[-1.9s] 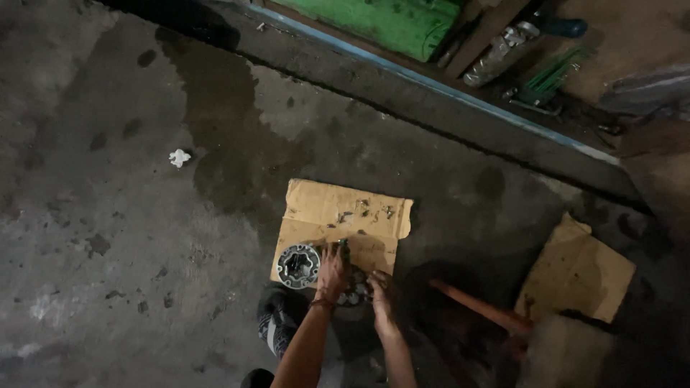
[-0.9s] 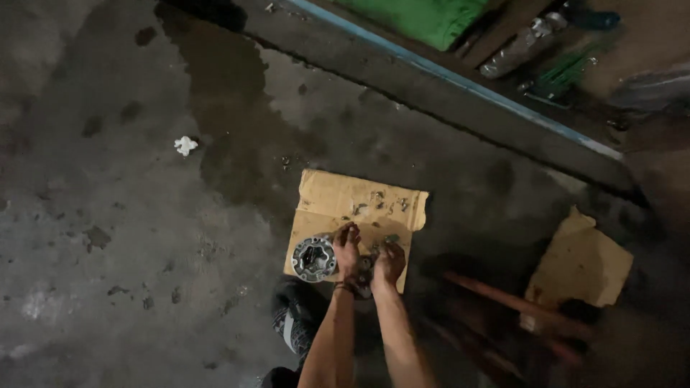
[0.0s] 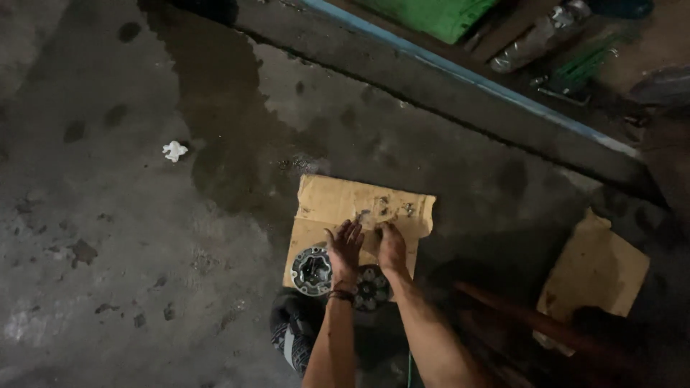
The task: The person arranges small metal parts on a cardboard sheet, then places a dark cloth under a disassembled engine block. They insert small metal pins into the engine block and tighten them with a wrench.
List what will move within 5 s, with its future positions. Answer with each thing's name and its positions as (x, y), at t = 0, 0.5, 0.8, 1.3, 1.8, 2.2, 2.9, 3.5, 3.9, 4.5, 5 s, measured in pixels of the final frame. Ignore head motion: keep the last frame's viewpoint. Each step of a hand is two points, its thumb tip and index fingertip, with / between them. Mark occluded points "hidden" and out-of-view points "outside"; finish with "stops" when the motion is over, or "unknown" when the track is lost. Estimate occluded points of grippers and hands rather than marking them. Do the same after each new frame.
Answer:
handful of small metal bolts: (383, 210) (342, 230) (333, 236) (332, 230) (335, 230) (332, 231) (345, 236) (349, 239) (351, 231) (349, 239) hidden
left hand: (326, 228)/(348, 220) (326, 226)/(340, 225) (311, 234)/(325, 226) (306, 223)/(329, 221) (309, 223)/(332, 217) (312, 223)/(334, 214) (330, 221)/(341, 230) (332, 222)/(344, 232) (337, 222)/(354, 220) (332, 219)/(341, 232) (332, 222)/(337, 240)
right hand: (380, 231)/(375, 227) (382, 223)/(382, 222) (363, 217)/(374, 197) (348, 236)/(351, 222) (354, 232)/(354, 223) (362, 224)/(367, 220) (381, 220)/(379, 214) (405, 207)/(404, 214) (372, 235)/(375, 227) (412, 226)/(414, 225) (387, 256)/(411, 245)

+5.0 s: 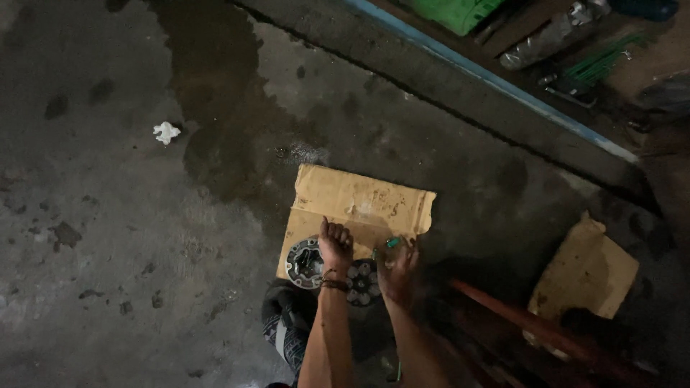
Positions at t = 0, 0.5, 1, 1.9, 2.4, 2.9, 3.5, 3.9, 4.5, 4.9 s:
left hand: (323, 217)/(328, 236) (352, 214)/(355, 234) (321, 263)/(326, 279) (291, 302)/(295, 314) (301, 335)/(300, 356) (338, 332)/(334, 327) (349, 327)/(350, 338) (350, 325)/(352, 346) (352, 323)/(353, 346) (350, 320)/(354, 335)
right hand: (379, 252)/(403, 241) (379, 298)/(393, 289) (357, 316)/(353, 311) (359, 358)/(358, 362) outside outside outside outside outside outside

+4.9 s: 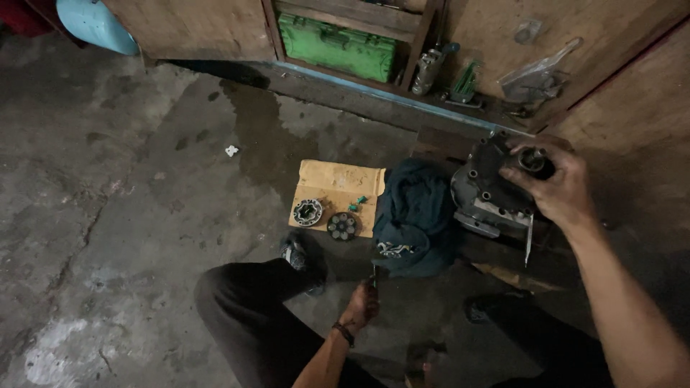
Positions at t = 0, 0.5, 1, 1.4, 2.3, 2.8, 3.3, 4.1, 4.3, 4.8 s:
dark round metal plate with lobed centre: (343, 226) (343, 226) (343, 226) (343, 226) (340, 239) (337, 225) (333, 208) (446, 239) (458, 279) (480, 290)
left hand: (364, 281)/(368, 291) (354, 278)/(367, 280) (362, 277)/(359, 273) (343, 247)/(348, 256) (333, 274)/(337, 258) (334, 237)/(335, 243) (331, 220)/(330, 217) (382, 251)/(401, 229) (395, 289)/(418, 280) (399, 322)/(409, 308)
right hand: (503, 175)/(512, 151) (499, 173)/(510, 154) (505, 181)/(516, 158) (535, 202)/(542, 180) unknown

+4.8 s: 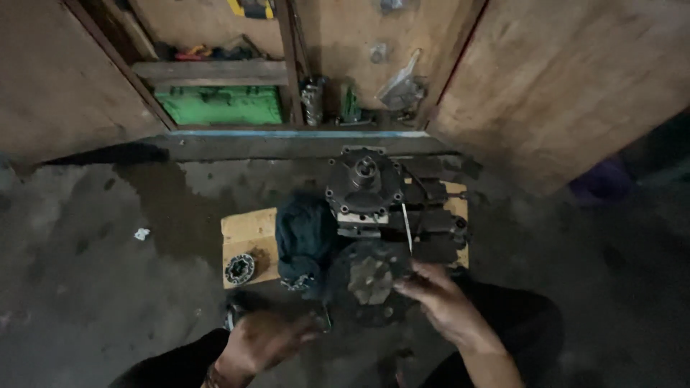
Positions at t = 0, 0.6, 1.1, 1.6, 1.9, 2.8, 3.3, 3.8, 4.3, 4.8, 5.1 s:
dark round metal plate with lobed centre: (370, 281) (360, 273) (320, 272) (289, 242) (267, 214) (305, 192) (298, 189) stops
left hand: (305, 336)/(308, 319) (325, 293)/(321, 289) (303, 280)/(301, 294) (269, 245)/(269, 259) (247, 221)/(246, 236) (289, 197)/(292, 212) (284, 188)/(286, 211) (253, 214)/(271, 227) (312, 232)/(331, 222) (317, 233)/(338, 223) (321, 237)/(335, 229)
right hand: (404, 286)/(408, 270) (387, 286)/(379, 259) (348, 279)/(340, 264) (322, 268)/(319, 252) (331, 281)/(328, 262) (343, 296)/(339, 280) (352, 295)/(346, 282) (356, 292)/(349, 271) (342, 278)/(340, 255) (346, 279)/(339, 264) (348, 282)/(344, 266)

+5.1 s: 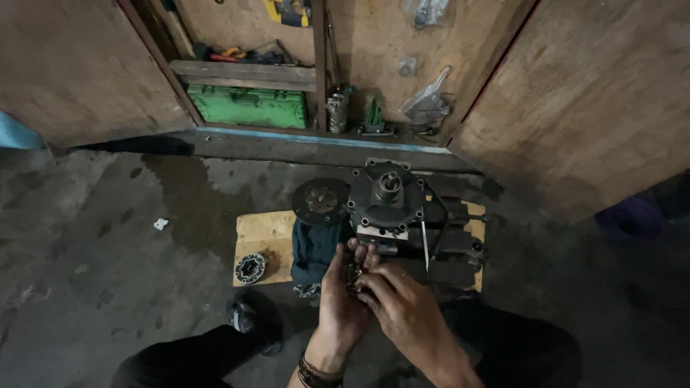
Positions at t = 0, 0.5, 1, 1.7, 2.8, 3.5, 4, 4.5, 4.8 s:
handful of small metal bolts: (353, 276) (354, 278) (353, 281) (354, 282) (358, 284) (361, 281) (362, 288) stops
small metal bolt: (357, 285) (420, 240) (406, 226) (403, 227) (408, 221) hidden hidden hidden hidden
small metal bolt: hidden hidden hidden hidden hidden hidden hidden (374, 271) (388, 224)
right hand: (365, 297)/(361, 281) (425, 255)/(417, 237) (415, 233)/(408, 223) (410, 229)/(414, 220) (418, 225)/(415, 216) (390, 272)/(380, 251) (373, 287)/(365, 278) (381, 279)/(372, 260) (398, 231)/(390, 216)

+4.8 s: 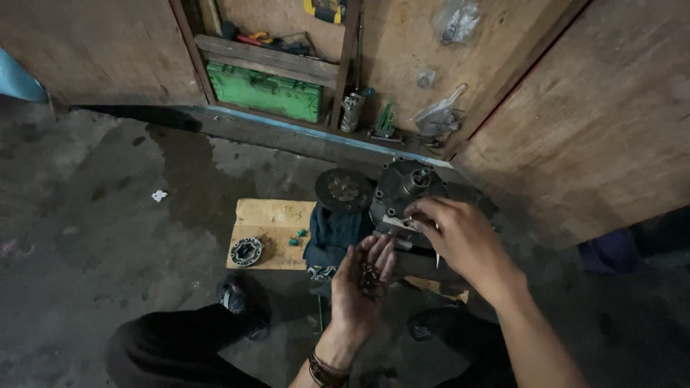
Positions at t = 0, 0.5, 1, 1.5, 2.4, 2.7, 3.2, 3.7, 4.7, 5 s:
small metal bolt: (409, 220) (396, 207) (394, 209) (398, 203) (394, 196) hidden hidden hidden hidden hidden
right hand: (418, 228)/(411, 212) (406, 212)/(398, 204) (403, 214)/(398, 205) (406, 211)/(404, 196) (399, 201)/(415, 205) (405, 180)/(432, 207) (387, 273)/(371, 259) (380, 278)/(369, 270) (450, 209)/(445, 195) (454, 214)/(444, 199)

